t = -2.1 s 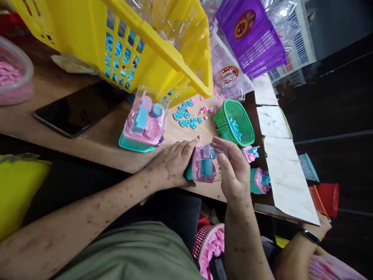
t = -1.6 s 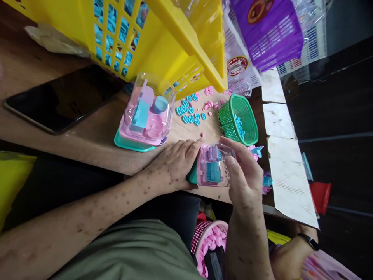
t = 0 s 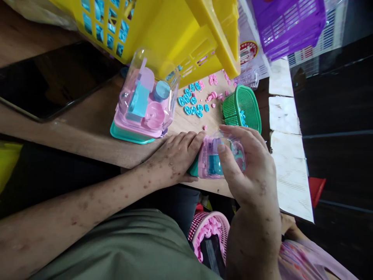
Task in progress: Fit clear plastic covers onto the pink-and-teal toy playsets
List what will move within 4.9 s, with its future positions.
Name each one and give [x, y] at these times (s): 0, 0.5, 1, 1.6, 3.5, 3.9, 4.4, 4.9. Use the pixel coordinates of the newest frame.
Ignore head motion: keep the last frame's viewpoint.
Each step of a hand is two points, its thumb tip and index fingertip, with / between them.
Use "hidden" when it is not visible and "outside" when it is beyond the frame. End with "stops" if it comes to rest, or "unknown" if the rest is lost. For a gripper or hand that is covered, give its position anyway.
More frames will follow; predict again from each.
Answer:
pink-and-teal toy playset: [209, 159] [205, 158] [206, 158] [170, 138] [166, 123] stops
clear plastic cover: [226, 157] [224, 160] [217, 160] [179, 125] [174, 112] stops
pink-and-teal toy playset: [261, 151] [261, 151] [261, 151] [289, 165] [214, 166] stops
clear plastic cover: hidden hidden hidden hidden [292, 66] [274, 183] [254, 175] [243, 171]
left hand: [193, 174]/[210, 134] [193, 173]/[209, 135] [193, 174]/[210, 134] [188, 143]/[224, 136] [200, 171]/[216, 142] [204, 180]/[219, 141] stops
right hand: [219, 144]/[216, 130] [214, 149]/[214, 133] [223, 151]/[222, 135] [253, 134]/[250, 129] [329, 47]/[295, 68] [271, 159]/[240, 152] unknown

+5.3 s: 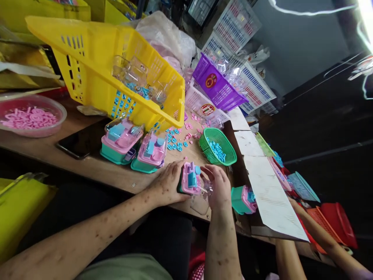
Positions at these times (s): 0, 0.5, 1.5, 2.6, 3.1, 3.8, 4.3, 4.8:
pink-and-teal toy playset: [190, 179] [191, 180] [193, 182] [194, 183] [195, 184] [195, 182] [176, 166] [179, 170]
clear plastic cover: [203, 194] [208, 177] [200, 174] [201, 178] [202, 180] [198, 179] [180, 163] [184, 165]
left hand: [188, 198]/[189, 161] [188, 198]/[189, 161] [191, 201]/[189, 164] [190, 202]/[189, 166] [190, 204]/[188, 168] [191, 203]/[191, 165] [180, 184]/[176, 154] [188, 197]/[198, 180]
right hand: [213, 165]/[207, 168] [221, 136]/[207, 144] [191, 161]/[188, 161] [187, 161]/[186, 165] [186, 162]/[186, 166] [188, 158]/[188, 163] [217, 164]/[213, 162] [239, 192]/[233, 184]

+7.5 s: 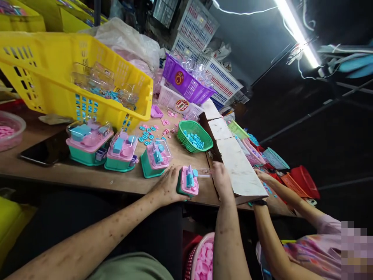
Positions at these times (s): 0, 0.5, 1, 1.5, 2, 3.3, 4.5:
clear plastic cover: [204, 171] [203, 173] [203, 174] [202, 176] [215, 179] [191, 173] [191, 173]

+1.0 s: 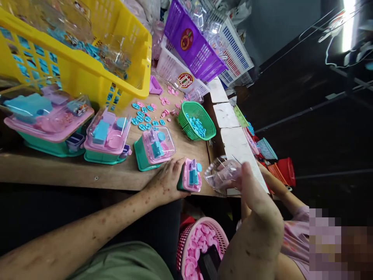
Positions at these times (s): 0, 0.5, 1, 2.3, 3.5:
clear plastic cover: [207, 171] [207, 173] [223, 180] [197, 172] [198, 172]

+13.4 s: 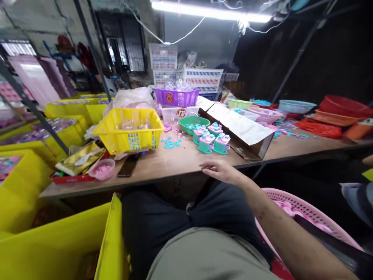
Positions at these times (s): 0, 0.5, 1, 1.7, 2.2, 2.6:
pink-and-teal toy playset: [206, 143] [208, 139] [186, 149] [177, 148] stops
right hand: [202, 171]/[198, 167] [207, 143]/[207, 140] [193, 162]/[189, 153] [176, 116]/[174, 115] [163, 123]/[164, 121] [175, 110]/[173, 100]

